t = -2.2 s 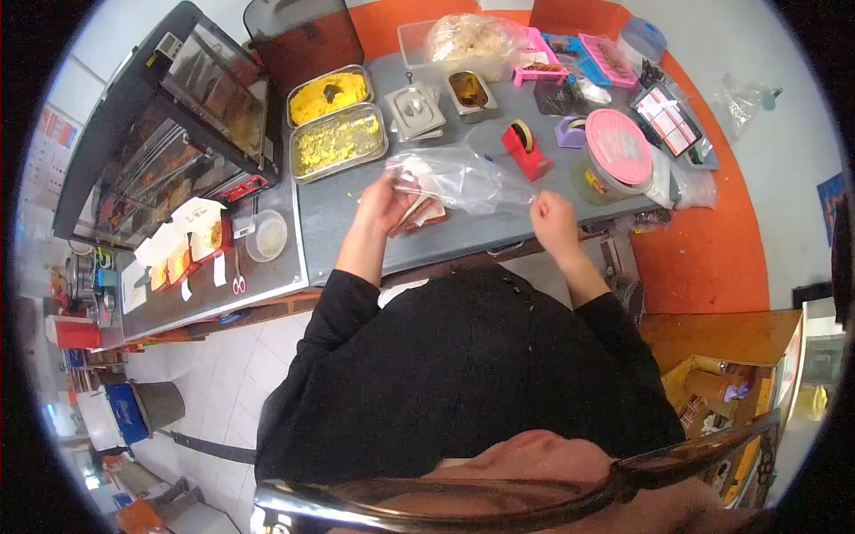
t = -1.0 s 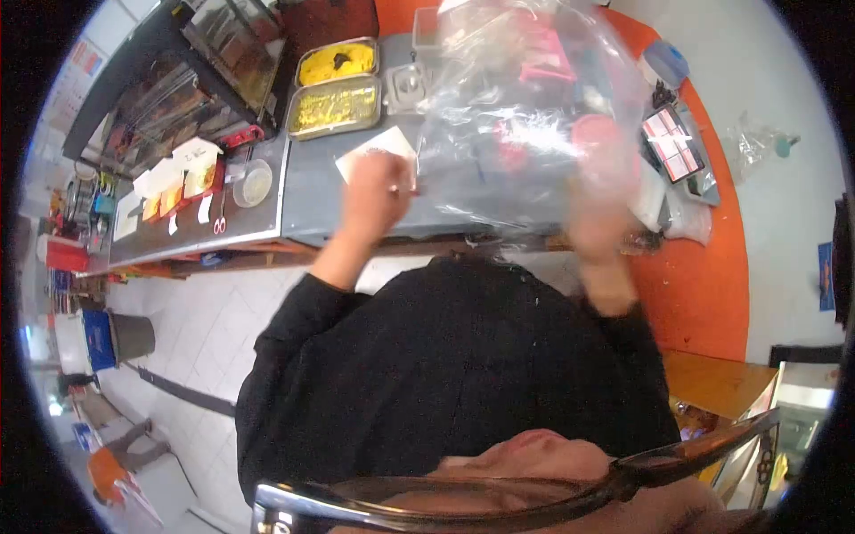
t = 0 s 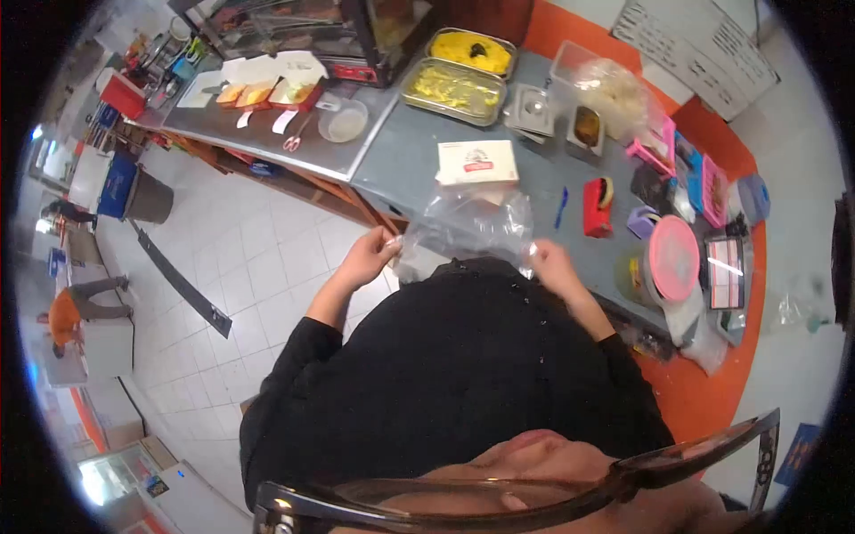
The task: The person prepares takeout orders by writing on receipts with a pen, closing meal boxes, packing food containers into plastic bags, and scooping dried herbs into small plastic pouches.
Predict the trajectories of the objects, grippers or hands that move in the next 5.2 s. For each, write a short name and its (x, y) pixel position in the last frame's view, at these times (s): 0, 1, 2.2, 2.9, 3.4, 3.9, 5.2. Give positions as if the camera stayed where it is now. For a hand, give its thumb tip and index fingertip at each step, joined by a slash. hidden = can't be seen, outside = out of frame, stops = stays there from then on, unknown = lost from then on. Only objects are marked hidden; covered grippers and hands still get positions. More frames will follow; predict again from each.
clear plastic carrier bag: (468, 230) (410, 161) (406, 162) (394, 179) (405, 173) (449, 142) (459, 157)
red and white meal box with logo: (477, 163) (454, 165) (387, 144) (372, 159) hidden hidden hidden
red and white meal box with order slip: (476, 198) (476, 198) (476, 198) (375, 118) (403, 150) (456, 158) (456, 158)
left hand: (400, 246)/(393, 245) (349, 137)/(349, 132) (350, 154)/(356, 124) (342, 153)/(350, 124) (355, 158)/(354, 123) (385, 123)/(398, 103) (383, 138)/(390, 123)
right hand: (528, 253)/(525, 251) (458, 182)/(443, 126) (404, 147)/(406, 106) (371, 138)/(378, 84) (415, 137)/(432, 117) (496, 113)/(497, 114) (694, 203)/(697, 209)

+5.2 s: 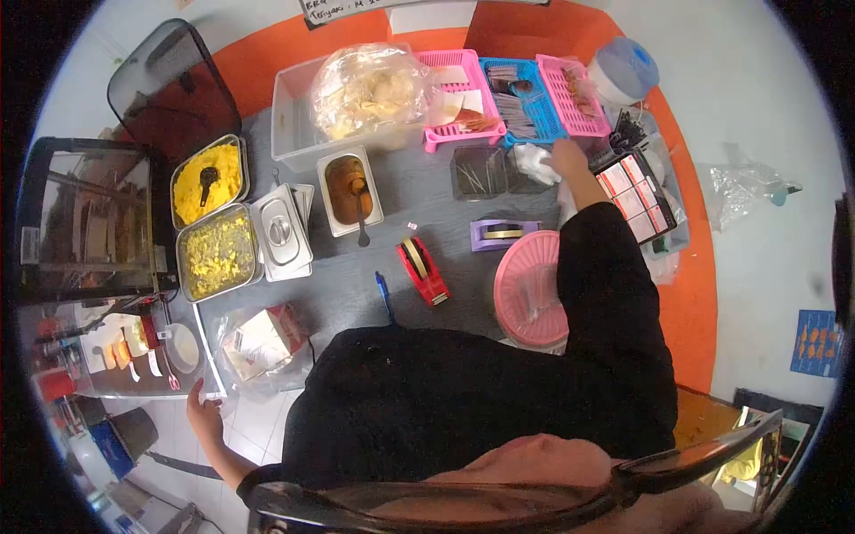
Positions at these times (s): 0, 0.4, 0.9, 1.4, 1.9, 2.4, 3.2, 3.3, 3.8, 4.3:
clear plastic carrier bag: (261, 347) (261, 347) (261, 347) (261, 347) (261, 347) (261, 347) (261, 347) (261, 347) (260, 348) (243, 370)
red and white meal box with order slip: (263, 340) (263, 340) (263, 340) (263, 340) (263, 340) (263, 340) (263, 340) (263, 340) (263, 340) (255, 363)
small clear condiment pouch: hidden hidden hidden (584, 128) (569, 138) (576, 129) (568, 105) (519, 109) (262, 394) hidden
left hand: (207, 406)/(200, 381) (209, 406)/(202, 379) (210, 407)/(202, 380) (210, 405)/(203, 379) (211, 410)/(203, 384) (211, 415)/(202, 388) (203, 417)/(200, 397) (200, 412)/(196, 397) (208, 428)/(193, 400) (166, 414)/(165, 383)
right hand: (550, 150)/(558, 152) (554, 144)/(559, 146) (570, 140)/(571, 142) (553, 147)/(563, 146) (552, 148)/(560, 149) (563, 142)/(569, 142) (571, 99)/(571, 94) (532, 103)/(521, 92) (267, 400)/(266, 383) (211, 371)/(212, 370)

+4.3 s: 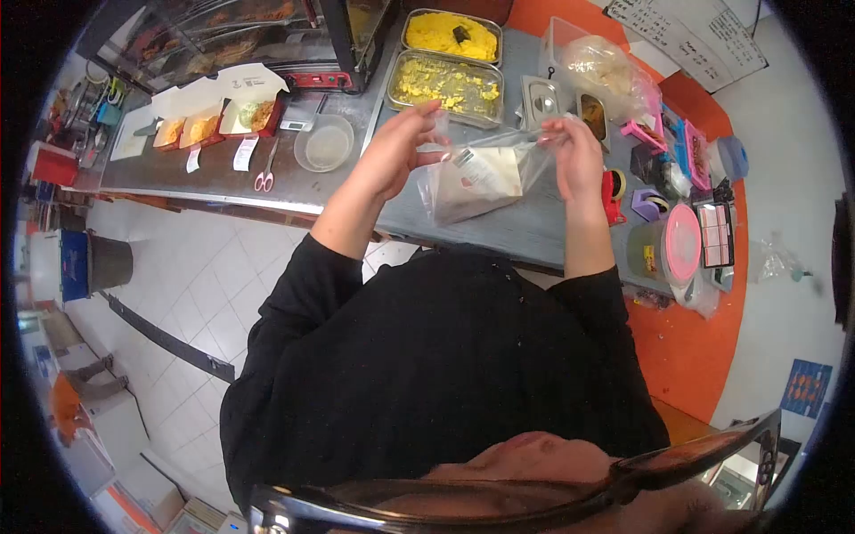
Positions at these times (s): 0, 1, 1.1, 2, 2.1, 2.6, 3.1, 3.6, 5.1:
clear plastic carrier bag: (481, 174) (449, 185) (433, 160) (479, 183) (470, 187) (450, 176) (458, 175) (458, 177) (515, 199)
red and white meal box with order slip: (478, 180) (452, 206) (445, 180) (472, 187) (464, 189) (443, 181) (449, 180) (450, 182) (496, 193)
left hand: (433, 123)/(441, 104) (478, 157)/(512, 151) (434, 116)/(475, 119) (491, 175)/(491, 167) (488, 186)/(487, 171) (463, 190)/(449, 174) (475, 182)/(459, 166) (479, 182)/(461, 168) (528, 192)/(529, 180)
right hand: (558, 127)/(547, 128) (537, 101)/(540, 74) (562, 121)/(572, 97) (718, 227)/(715, 220) (731, 244)/(730, 241) (706, 256)/(717, 249) (702, 258)/(715, 259) (698, 255)/(711, 251) (661, 139)/(657, 136)

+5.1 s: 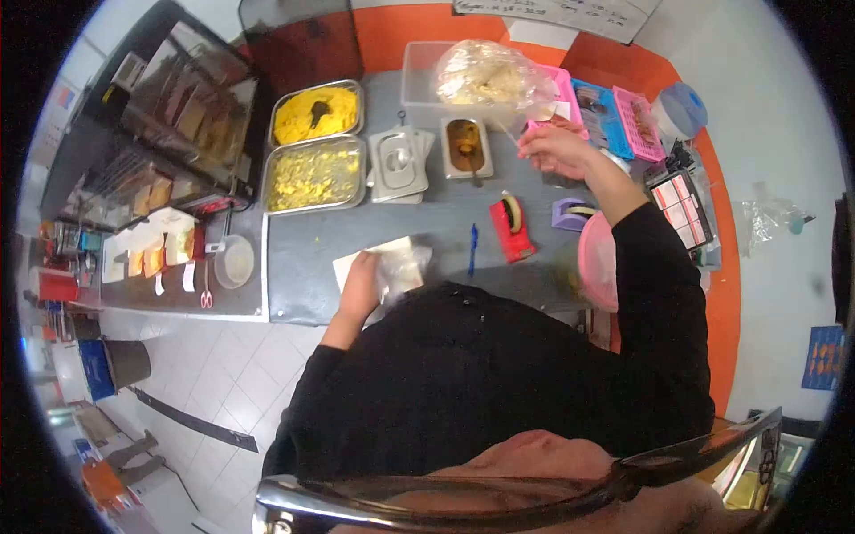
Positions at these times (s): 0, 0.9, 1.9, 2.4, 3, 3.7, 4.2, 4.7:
clear plastic carrier bag: (394, 271) (374, 294) (378, 279) (376, 284) (387, 283) (382, 278) stops
red and white meal box with order slip: (379, 267) (377, 283) (379, 281) (377, 286) (391, 276) (383, 274) stops
printed order receipt: hidden hidden hidden hidden hidden outside outside (417, 369)
left hand: (381, 274)/(379, 260) (363, 278)/(375, 269) (380, 269)/(377, 265) (376, 276)/(375, 274) (378, 266)/(379, 260) (529, 405)/(554, 398) (557, 439)/(564, 425) (391, 335)/(391, 331)
right hand: (525, 149)/(522, 148) (385, 274)/(384, 266) (385, 272)/(385, 265) (384, 271)/(386, 265) (394, 291)/(395, 286) outside (645, 530)/(645, 531) (492, 356)/(489, 351)

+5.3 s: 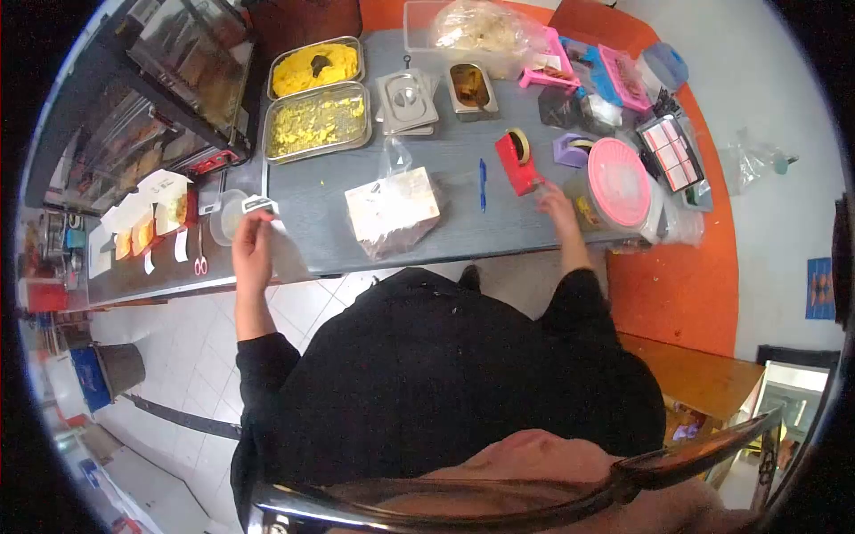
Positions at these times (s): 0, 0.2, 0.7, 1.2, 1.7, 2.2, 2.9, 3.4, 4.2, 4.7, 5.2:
clear plastic carrier bag: (394, 207) (394, 207) (394, 207) (394, 207) (419, 201) (439, 187) (439, 183) (437, 181) (588, 353) (613, 465) (618, 461)
red and white meal box with order slip: (393, 207) (393, 207) (393, 207) (393, 207) (417, 205) (436, 190) (437, 184) (436, 178) (585, 347) (613, 463) (617, 461)
printed order receipt: (274, 227) (286, 229) (367, 231) (393, 215) (429, 210) (451, 192) (448, 185) (449, 176) (604, 359) (622, 468) (632, 466)
left hand: (267, 221)/(271, 218) (281, 210)/(287, 203) (371, 232)/(375, 229) (353, 224)/(353, 219) (399, 250)/(401, 251) (433, 244)/(436, 248) (424, 251)/(428, 254) (332, 289)/(338, 288) (367, 314)/(372, 316) (535, 408)/(540, 410) (545, 406)/(544, 403)
right hand: (544, 190)/(538, 193) (540, 192)/(537, 191) (407, 211)/(411, 216) (442, 204)/(444, 205) (535, 172)/(535, 175) (541, 197)/(538, 197) (440, 231)/(443, 237) (457, 232)/(469, 237) (598, 382)/(590, 374) (612, 468)/(618, 458) (652, 448)/(654, 449)

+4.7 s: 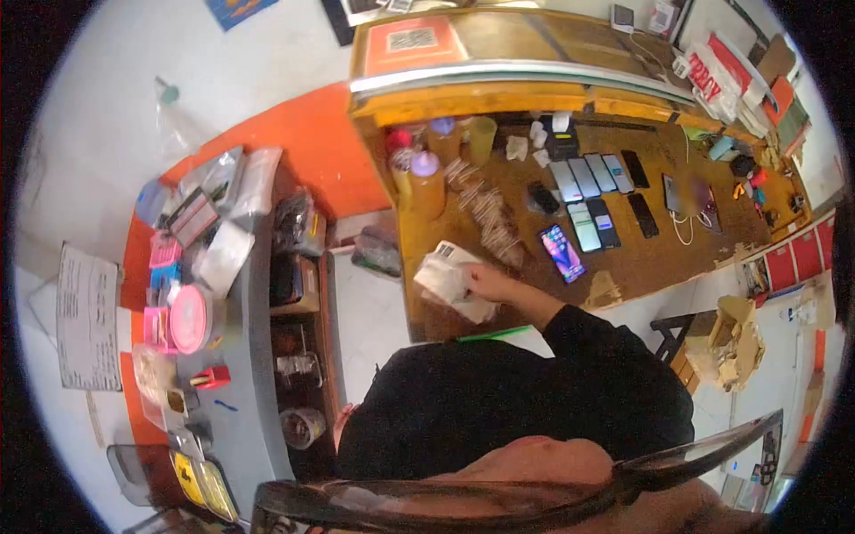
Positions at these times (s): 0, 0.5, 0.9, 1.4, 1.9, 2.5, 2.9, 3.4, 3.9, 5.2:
long printed receipt strip: hidden hidden (613, 146) (436, 254) (417, 312) (410, 300) (423, 277) (385, 341) (383, 332) (386, 367)
short printed receipt piece: hidden hidden hidden (516, 213) (479, 268) (475, 270) (463, 211) (518, 102) (543, 106) (543, 106)
left hand: (342, 413)/(345, 408) (336, 407)/(340, 403) (346, 371)/(348, 366) (379, 288)/(372, 282) (437, 298)/(429, 298) (423, 281)/(422, 285) (424, 258)/(422, 259) (357, 336)/(357, 334) (392, 338)/(359, 313) (378, 345)/(383, 353)
right hand: (463, 280)/(451, 271) (522, 147)/(527, 141) (615, 166)/(620, 164) (525, 217)/(521, 212) (456, 271)/(453, 268) (451, 275)/(444, 267) (500, 182)/(494, 173) (522, 80)/(522, 74) (419, 231)/(402, 214) (366, 340)/(370, 333)

